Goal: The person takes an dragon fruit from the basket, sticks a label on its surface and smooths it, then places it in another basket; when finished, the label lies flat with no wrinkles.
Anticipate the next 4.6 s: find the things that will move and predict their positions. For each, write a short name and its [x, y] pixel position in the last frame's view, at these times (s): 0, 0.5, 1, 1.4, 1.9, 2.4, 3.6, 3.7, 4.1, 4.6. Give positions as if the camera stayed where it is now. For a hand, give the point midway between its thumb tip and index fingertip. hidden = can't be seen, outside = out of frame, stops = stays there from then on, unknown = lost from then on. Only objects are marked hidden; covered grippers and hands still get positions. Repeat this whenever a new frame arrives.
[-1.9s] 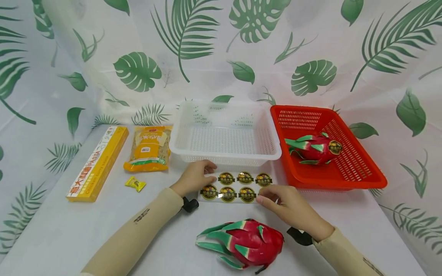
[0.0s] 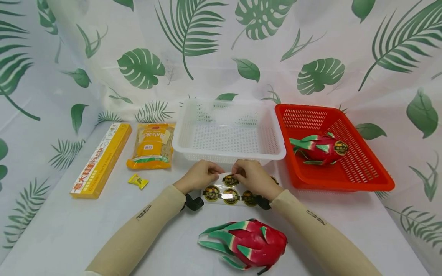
round gold and black sticker: [231, 180] [233, 179] [242, 182] [251, 188] [260, 200] [274, 238] [275, 253] stops
left hand: [229, 175] [227, 172] [229, 167] [252, 188] [259, 202] [269, 241] [268, 253] stops
right hand: [240, 176] [244, 176] [253, 179] [263, 184] [274, 204] [288, 238] [292, 255] stops

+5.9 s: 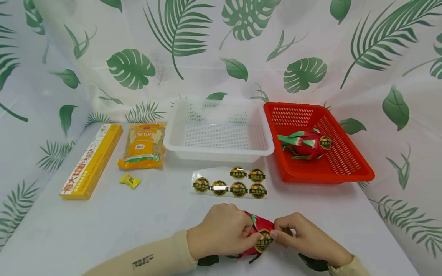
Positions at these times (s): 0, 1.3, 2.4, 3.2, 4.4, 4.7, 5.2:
red dragon fruit with green tips: [247, 232] [245, 230] [245, 232] [243, 234] [255, 195] [278, 172] [305, 161]
round gold and black sticker: [263, 240] [260, 236] [261, 242] [261, 242] [272, 200] [292, 176] [321, 165]
left hand: [255, 236] [259, 242] [254, 238] [261, 235] [265, 195] [285, 172] [312, 159]
right hand: [281, 237] [279, 244] [280, 242] [292, 222] [345, 174] stops

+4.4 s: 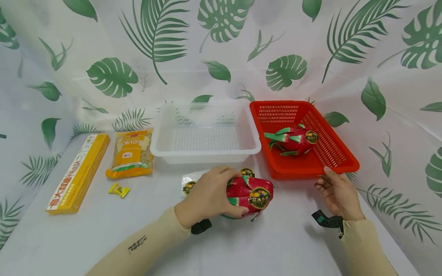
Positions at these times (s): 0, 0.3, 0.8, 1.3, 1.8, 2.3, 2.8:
red dragon fruit with green tips: [242, 195] [262, 170] [287, 157] [301, 147] [316, 148] [312, 153] hidden
round gold and black sticker: [260, 198] [278, 172] [305, 160] [322, 148] [338, 149] [330, 154] hidden
left hand: [252, 193] [271, 169] [296, 154] [315, 143] [331, 148] [327, 155] unknown

